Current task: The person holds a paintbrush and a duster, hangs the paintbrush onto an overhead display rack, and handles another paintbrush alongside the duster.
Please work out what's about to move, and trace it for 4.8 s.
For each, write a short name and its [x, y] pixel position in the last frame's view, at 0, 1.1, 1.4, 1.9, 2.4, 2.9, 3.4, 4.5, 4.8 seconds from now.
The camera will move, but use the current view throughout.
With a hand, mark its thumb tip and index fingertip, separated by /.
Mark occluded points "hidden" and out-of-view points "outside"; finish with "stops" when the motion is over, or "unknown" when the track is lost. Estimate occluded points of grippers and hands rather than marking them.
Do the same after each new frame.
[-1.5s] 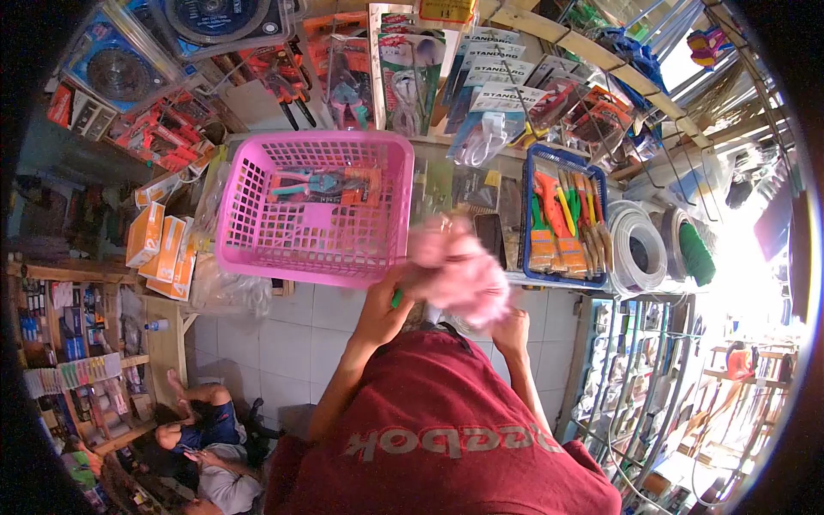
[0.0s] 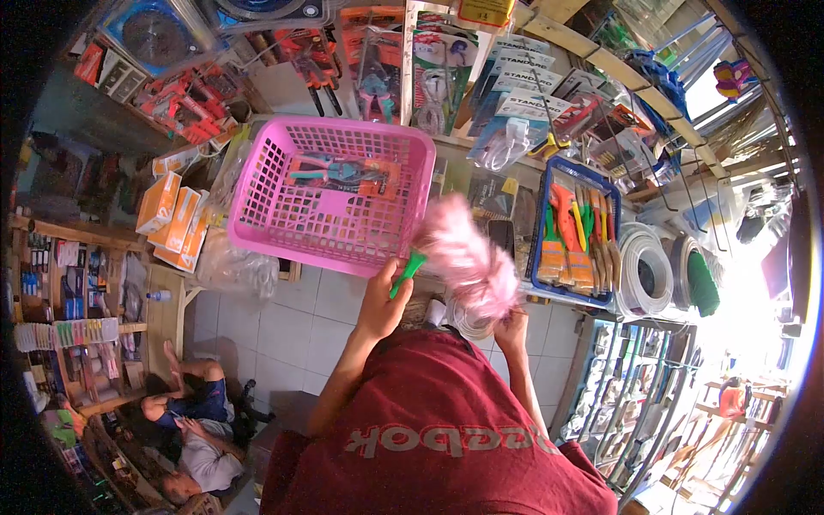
pink feather duster: [470, 261] [504, 233] [505, 233] [461, 253] [472, 254] [504, 240] [514, 237] [510, 234] [491, 245]
green paintbrush with yellow label: [415, 261] [425, 250] [425, 249] [415, 265] [414, 264] [426, 254] [423, 250] stops
left hand: [411, 283]/[412, 273] [414, 280]/[412, 252] [411, 281]/[412, 249] [412, 280]/[413, 249] [411, 281]/[411, 252] [416, 281]/[417, 261] [414, 276]/[416, 262] [409, 265]/[417, 283] [408, 266]/[411, 295]
right hand: [493, 312]/[494, 296] [511, 299]/[511, 287] [510, 298]/[509, 291] [507, 303]/[504, 294] [507, 293]/[505, 290] [509, 293]/[508, 291] [512, 294]/[510, 286] [504, 283]/[505, 281] [507, 287]/[506, 282]

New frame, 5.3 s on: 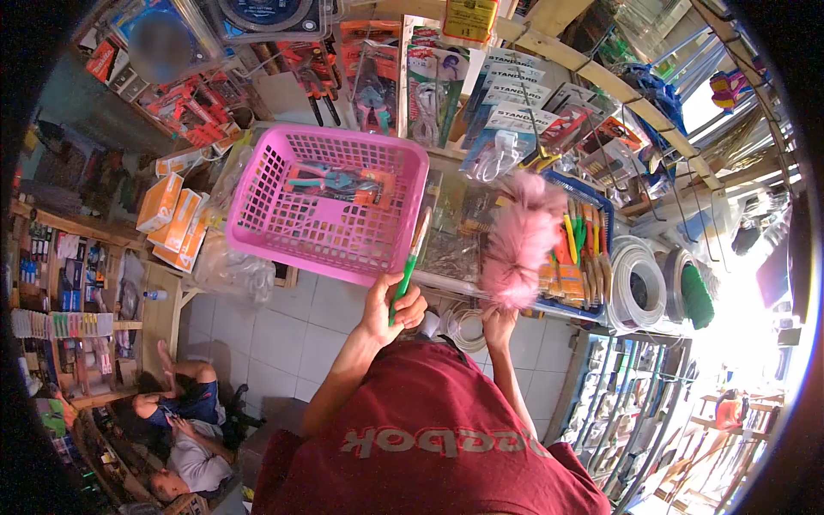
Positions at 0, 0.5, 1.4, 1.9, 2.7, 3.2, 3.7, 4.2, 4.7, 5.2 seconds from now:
pink feather duster: [520, 242] [453, 295] [467, 279] [437, 296] [407, 282] [441, 250] [459, 229] [471, 227] [446, 234] [429, 238]
green paintbrush with yellow label: [413, 256] [444, 241] [438, 277] [424, 247] [383, 217] [358, 205] [383, 198] [398, 203] [382, 218] [355, 226]
left hand: [399, 272]/[393, 306] [415, 279]/[426, 305] [428, 308]/[424, 320] [400, 297]/[409, 308] [386, 253]/[399, 223] [379, 235]/[384, 200] [386, 214]/[394, 196] [409, 219]/[413, 199] [393, 231]/[407, 232] [366, 239]/[371, 229]
right hand: [487, 304]/[487, 302] [491, 315]/[489, 305] [500, 305]/[499, 289] [486, 307]/[481, 290] [462, 325]/[458, 325] [450, 318]/[447, 320] [468, 304]/[460, 309] [482, 303]/[478, 300] [480, 298]/[476, 294] [468, 299]/[466, 298]

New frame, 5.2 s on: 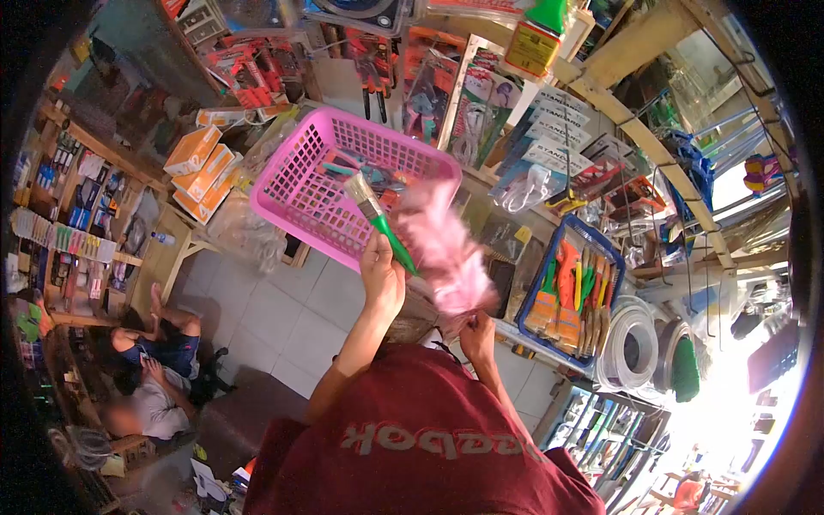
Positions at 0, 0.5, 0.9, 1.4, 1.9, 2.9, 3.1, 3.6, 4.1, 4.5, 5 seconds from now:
pink feather duster: [444, 251] [416, 262] [457, 240] [434, 245] [417, 261] [456, 242] [438, 242] [422, 262] [423, 270] [444, 255] [431, 261]
green paintbrush with yellow label: [379, 220] [372, 198] [370, 214] [357, 217] [357, 212] [354, 223] [352, 219] [360, 217] [366, 216] [372, 224] [380, 213]
left hand: [385, 235]/[393, 227] [390, 239]/[393, 218] [380, 228]/[383, 216] [363, 230]/[371, 224] [363, 233]/[370, 217] [355, 243]/[364, 220] [352, 239]/[362, 219] [378, 238]/[380, 222] [384, 247]/[386, 233] [383, 238]/[385, 236] [387, 237]/[388, 231]
right hand: [467, 319]/[464, 317] [452, 321]/[451, 313] [452, 314]/[454, 308] [461, 311]/[457, 308] [453, 319]/[454, 314] [454, 317]/[451, 313] [450, 317]/[452, 311] [452, 323]/[453, 319] [459, 327]/[459, 325] [466, 320]/[463, 324] [458, 326]/[461, 321]

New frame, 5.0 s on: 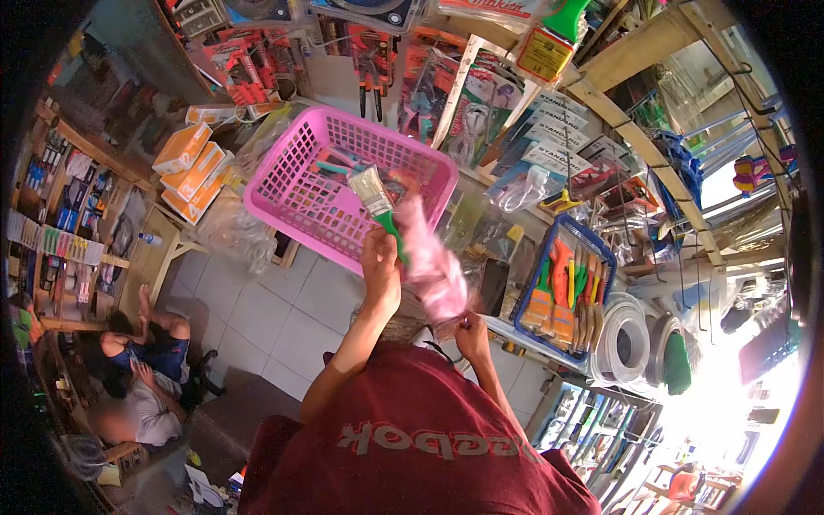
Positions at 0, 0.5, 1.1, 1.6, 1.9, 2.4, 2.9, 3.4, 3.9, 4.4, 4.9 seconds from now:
pink feather duster: [429, 260] [451, 265] [436, 270] [463, 275] [478, 279] [491, 274] [471, 269] [469, 264] [473, 262] [445, 276] [448, 266]
green paintbrush with yellow label: [381, 212] [389, 213] [396, 203] [417, 213] [436, 218] [446, 237] [441, 228] [419, 202] [406, 206] [395, 212] [393, 212]
left hand: [389, 237]/[389, 231] [394, 236]/[397, 236] [398, 235]/[403, 228] [412, 237]/[423, 231] [442, 246]/[454, 247] [452, 257]/[453, 248] [445, 243]/[449, 238] [425, 222]/[429, 221] [410, 224]/[412, 223] [402, 229]/[400, 230] [401, 233]/[400, 233]
right hand: [458, 325]/[460, 320] [460, 320]/[462, 313] [458, 327]/[458, 320] [473, 327]/[470, 319] [490, 335]/[486, 332] [509, 334]/[504, 327] [492, 327]/[491, 319] [477, 323]/[474, 320] [475, 323]/[471, 320] [466, 330]/[465, 326] [467, 332]/[466, 333]

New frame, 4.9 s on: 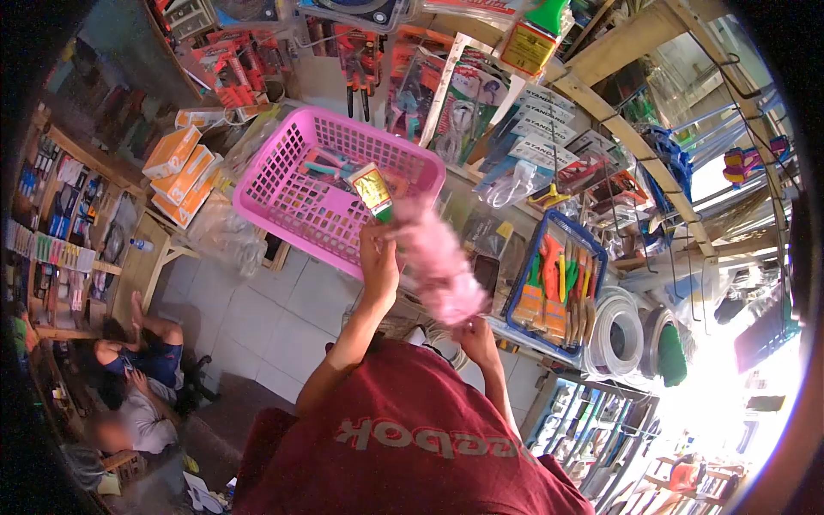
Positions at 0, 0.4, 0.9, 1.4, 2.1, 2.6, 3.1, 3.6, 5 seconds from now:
pink feather duster: [438, 263] [442, 272] [459, 262] [458, 263] [440, 262] [433, 269] [452, 267] [427, 282] [419, 285]
green paintbrush with yellow label: [381, 210] [387, 214] [385, 217] [388, 215] [397, 201] [388, 198] [406, 179] [486, 123] [549, 4]
left hand: [390, 230]/[389, 230] [395, 231]/[394, 231] [392, 232]/[392, 232] [394, 233]/[391, 231] [403, 242]/[406, 228] [397, 233]/[401, 219] [408, 199]/[410, 185] [514, 144]/[510, 124] outside

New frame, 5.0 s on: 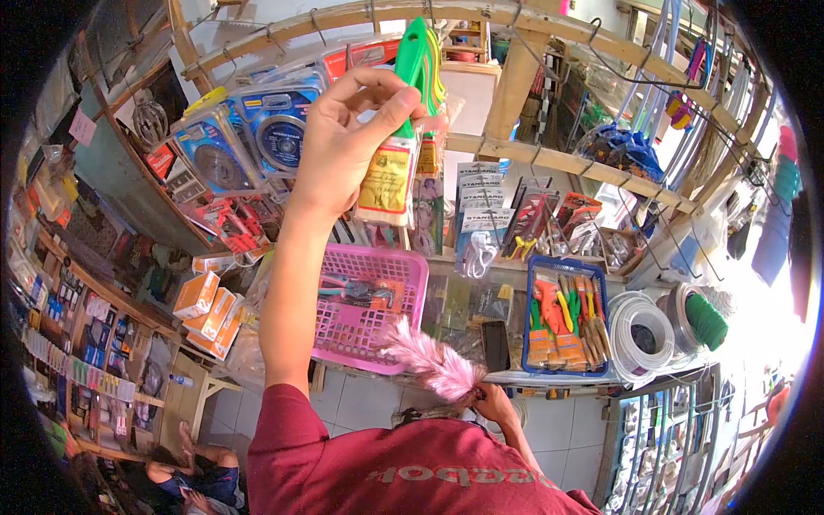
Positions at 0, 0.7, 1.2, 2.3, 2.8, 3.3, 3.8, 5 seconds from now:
pink feather duster: [434, 364] [436, 364] [438, 364] [459, 379] [463, 399] [474, 393] [473, 395] [466, 351]
green paintbrush with yellow label: [399, 129] [381, 127] [396, 127] [412, 132] stops
small green-handled paintbrush: hidden hidden hidden hidden hidden [574, 305] [576, 286] [392, 352]
left hand: [404, 94]/[404, 86] [339, 80]/[389, 69] [334, 70]/[399, 74] [564, 329]/[574, 319] [561, 313]/[573, 310] [576, 315]/[574, 307] [566, 300]/[568, 297] [389, 367]/[392, 340]
right hand: [475, 400]/[472, 388] [473, 399]/[477, 392] [476, 397]/[478, 389] [498, 402]/[493, 393] [510, 413]/[506, 405] [516, 416]/[512, 405] [516, 412]/[512, 405] [472, 391]/[473, 384]

